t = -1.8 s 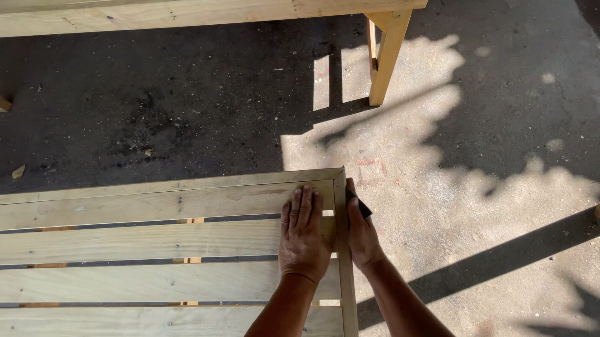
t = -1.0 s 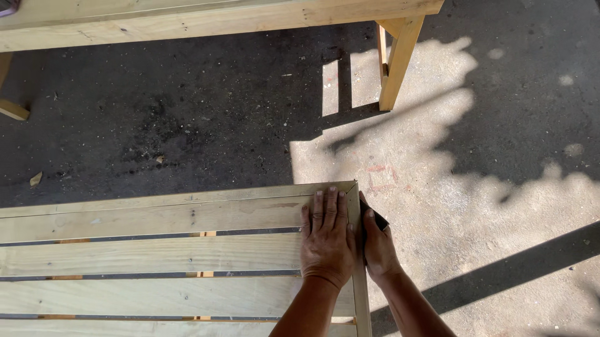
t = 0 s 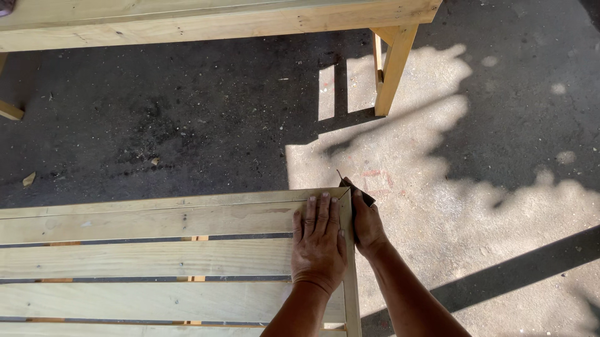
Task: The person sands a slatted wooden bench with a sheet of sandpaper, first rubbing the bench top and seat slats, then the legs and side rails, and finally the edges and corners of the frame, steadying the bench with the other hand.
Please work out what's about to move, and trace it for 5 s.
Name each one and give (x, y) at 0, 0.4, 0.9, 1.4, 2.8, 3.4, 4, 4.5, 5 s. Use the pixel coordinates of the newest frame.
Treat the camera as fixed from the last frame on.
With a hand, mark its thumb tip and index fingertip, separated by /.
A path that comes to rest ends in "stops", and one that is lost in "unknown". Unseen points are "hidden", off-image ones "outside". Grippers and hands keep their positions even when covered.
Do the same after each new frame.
folded black sandpaper sheet: (361, 196) (353, 184) (362, 201) (368, 240) (367, 225) (365, 249) (363, 219) (361, 208) (364, 217)
right hand: (356, 195)/(337, 195) (360, 188)/(340, 188) (371, 192)/(346, 183) (367, 222)/(352, 208) (363, 230)/(349, 215) (365, 234)/(350, 214) (360, 217)/(347, 201) (357, 208)/(336, 205) (363, 202)/(350, 186)

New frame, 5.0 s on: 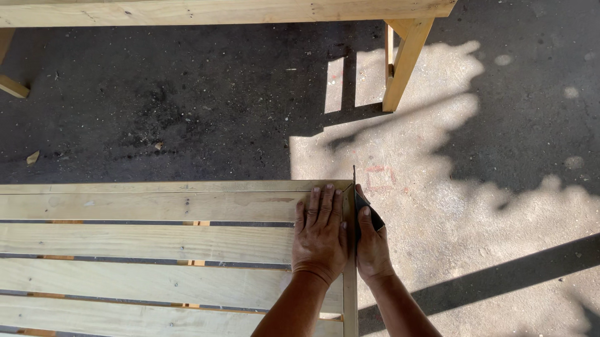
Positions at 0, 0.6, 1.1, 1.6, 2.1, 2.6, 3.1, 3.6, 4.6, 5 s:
folded black sandpaper sheet: (367, 213) (367, 202) (370, 233) (369, 235) (370, 241) (371, 271) (372, 248) (372, 225) (370, 197) (368, 198)
right hand: (367, 197)/(355, 181) (363, 203)/(346, 193) (366, 217)/(355, 199) (363, 234)/(351, 221) (366, 238)/(354, 221) (366, 251)/(358, 230) (365, 237)/(356, 219) (367, 222)/(357, 204) (365, 201)/(345, 203) (362, 202)/(344, 194)

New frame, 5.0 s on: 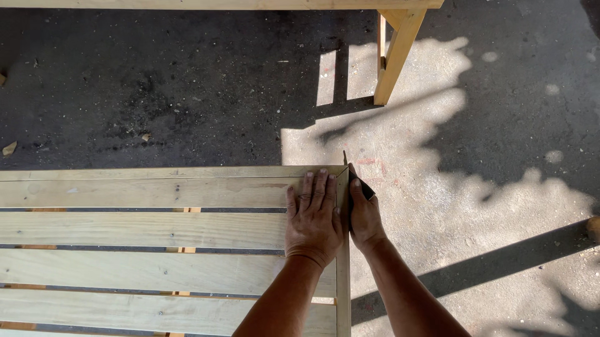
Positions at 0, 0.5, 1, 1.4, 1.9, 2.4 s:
folded black sandpaper sheet: (361, 186) (359, 188) (358, 203) (357, 189) (359, 237) (356, 261)
right hand: (355, 189)/(337, 183) (356, 193)/(339, 183) (357, 202)/(345, 185) (356, 189)/(341, 178) (346, 231)/(345, 205) (354, 254)/(345, 232)

